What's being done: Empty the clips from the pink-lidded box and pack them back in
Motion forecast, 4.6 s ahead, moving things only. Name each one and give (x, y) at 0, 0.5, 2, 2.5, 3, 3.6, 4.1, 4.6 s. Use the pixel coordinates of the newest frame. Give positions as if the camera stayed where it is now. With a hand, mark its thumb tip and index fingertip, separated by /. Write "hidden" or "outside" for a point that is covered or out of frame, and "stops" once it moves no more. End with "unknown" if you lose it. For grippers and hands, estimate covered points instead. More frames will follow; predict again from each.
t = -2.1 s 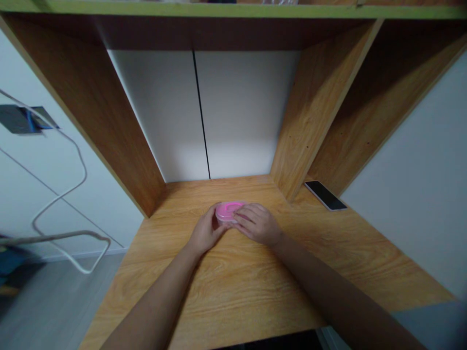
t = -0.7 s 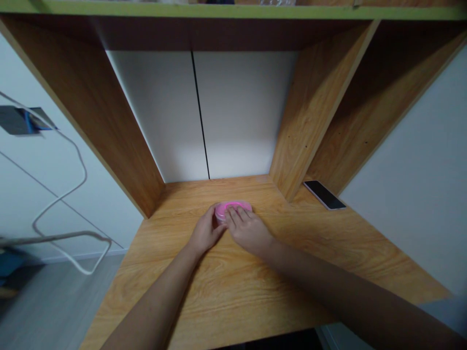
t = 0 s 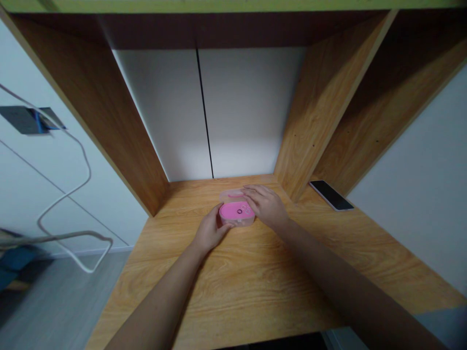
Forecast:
pink oval tray: (236, 211) (237, 211) (238, 211) (236, 211) (225, 211) (203, 207) (210, 216) (207, 208)
left hand: (232, 224)/(224, 203) (232, 225)/(216, 196) (234, 224)/(224, 203) (223, 210)/(226, 210) (211, 203)/(210, 213) (198, 211)/(191, 210) (200, 219)/(199, 219) (201, 213)/(199, 201)
right hand: (248, 198)/(241, 191) (249, 206)/(249, 186) (244, 221)/(244, 200) (243, 224)/(241, 201) (243, 223)/(241, 211) (247, 217)/(253, 218) stops

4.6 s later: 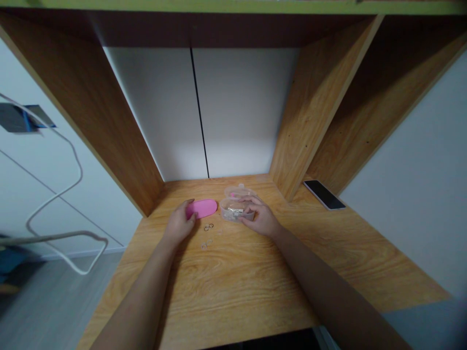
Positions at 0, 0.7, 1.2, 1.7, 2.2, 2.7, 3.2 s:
clear plastic box with hinged lid: (237, 210) (237, 207) (229, 210) (220, 209) (212, 221) (211, 219) (229, 208)
black hair clips: hidden (243, 208) (238, 209) hidden hidden hidden (225, 232)
left hand: (196, 213)/(194, 201) (190, 205)/(185, 201) (215, 214)/(211, 199) (213, 218)/(214, 211) (211, 222)/(211, 205) (208, 219)/(207, 200) (212, 214)/(214, 201)
right hand: (240, 219)/(245, 219) (241, 214)/(251, 195) (236, 223)/(237, 197) (230, 226)/(219, 215) (224, 240)/(213, 239) (223, 239)/(217, 242) (245, 209)/(238, 196)

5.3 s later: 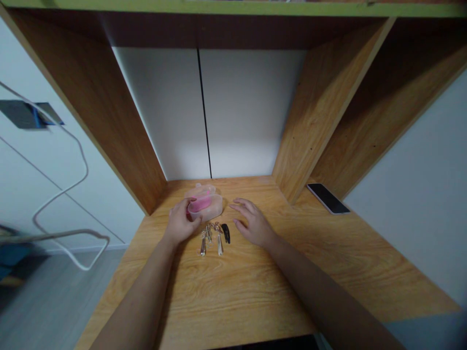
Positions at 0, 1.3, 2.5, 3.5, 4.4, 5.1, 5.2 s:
clear plastic box with hinged lid: (204, 207) (204, 203) (204, 201) (209, 204) (227, 208) (233, 209) (233, 209)
left hand: (200, 216)/(196, 201) (218, 228)/(219, 230) (198, 204)/(188, 193) (204, 210)/(198, 207) (218, 218)/(215, 210) (218, 219)/(223, 210) (217, 218)/(222, 210)
right hand: (237, 220)/(230, 206) (236, 227)/(231, 227) (241, 223)/(238, 225) (241, 223)/(237, 224) (226, 238)/(226, 230) (225, 243)/(221, 236) (223, 247)/(218, 239)

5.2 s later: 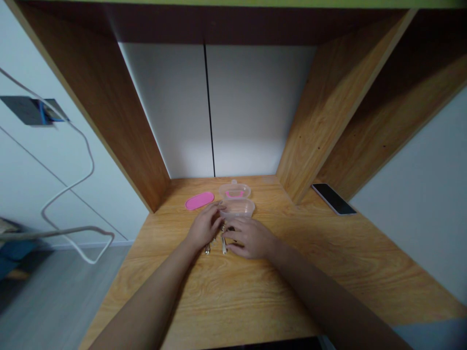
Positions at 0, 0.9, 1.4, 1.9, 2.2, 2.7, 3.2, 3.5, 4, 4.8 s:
black hair clips: (232, 232) (240, 230) (239, 229) (244, 227) (241, 226) (235, 224) (234, 223) (241, 218) (235, 223) (233, 221)
left hand: (222, 217)/(227, 209) (221, 217)/(225, 210) (222, 217)/(225, 210) (222, 216)/(226, 210) (223, 219)/(226, 212) (227, 225)/(229, 216) (228, 221)/(228, 222) stops
right hand: (228, 247)/(223, 238) (245, 234)/(241, 232) (246, 234)/(243, 232) (250, 229)/(249, 230) (248, 229)/(247, 229) (239, 230)/(241, 230) (236, 228)/(237, 228) (239, 224)/(241, 223) (234, 231)/(234, 223) (231, 230)/(235, 226)

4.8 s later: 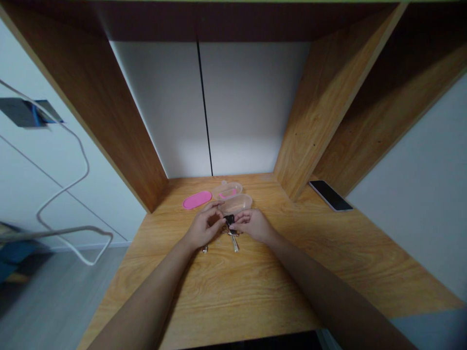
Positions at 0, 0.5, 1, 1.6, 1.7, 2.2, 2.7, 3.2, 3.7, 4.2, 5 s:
black hair clips: (230, 220) (243, 203) (231, 209) (236, 210) stops
small silver clip: hidden hidden hidden hidden hidden hidden (212, 233) (211, 232) (211, 231) (216, 233) (228, 233)
left hand: (225, 220)/(224, 221) (223, 215)/(225, 214) (224, 218)/(225, 205) (224, 218)/(224, 204) (225, 219)/(224, 204) (221, 232)/(219, 234) (214, 241)/(213, 229) (213, 240)/(214, 228) (218, 243)/(217, 232) (221, 224)/(218, 224) (229, 225)/(230, 223)
right hand: (228, 229)/(232, 224) (244, 205)/(242, 203) (235, 209)/(233, 205) (246, 199)/(244, 199) (247, 201)/(245, 202) (234, 251)/(237, 232) (244, 240)/(239, 233) (238, 236)/(239, 234) (243, 227)/(245, 232) (238, 220)/(239, 226) unknown

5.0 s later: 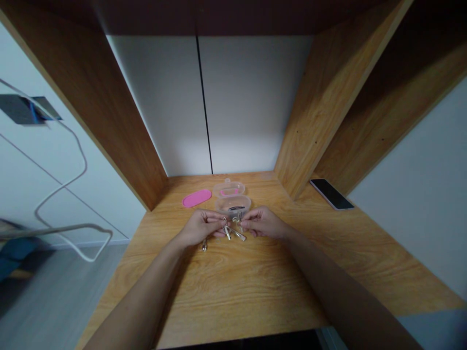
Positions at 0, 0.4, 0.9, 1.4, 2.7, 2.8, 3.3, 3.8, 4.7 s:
silver hair clip: (204, 246) (204, 246) (204, 246) (204, 246) (204, 246) (204, 246) (204, 246) (213, 234) (225, 217)
small silver clip: (228, 231) (231, 228) (232, 226) (233, 222) hidden hidden hidden hidden hidden
left hand: (229, 224)/(230, 221) (233, 223)/(235, 225) (235, 227)/(234, 221) (232, 224)/(230, 216) (211, 207)/(213, 212) (210, 207)/(212, 212) (207, 211)/(205, 220) (208, 211)/(206, 220) (225, 224)/(220, 231)

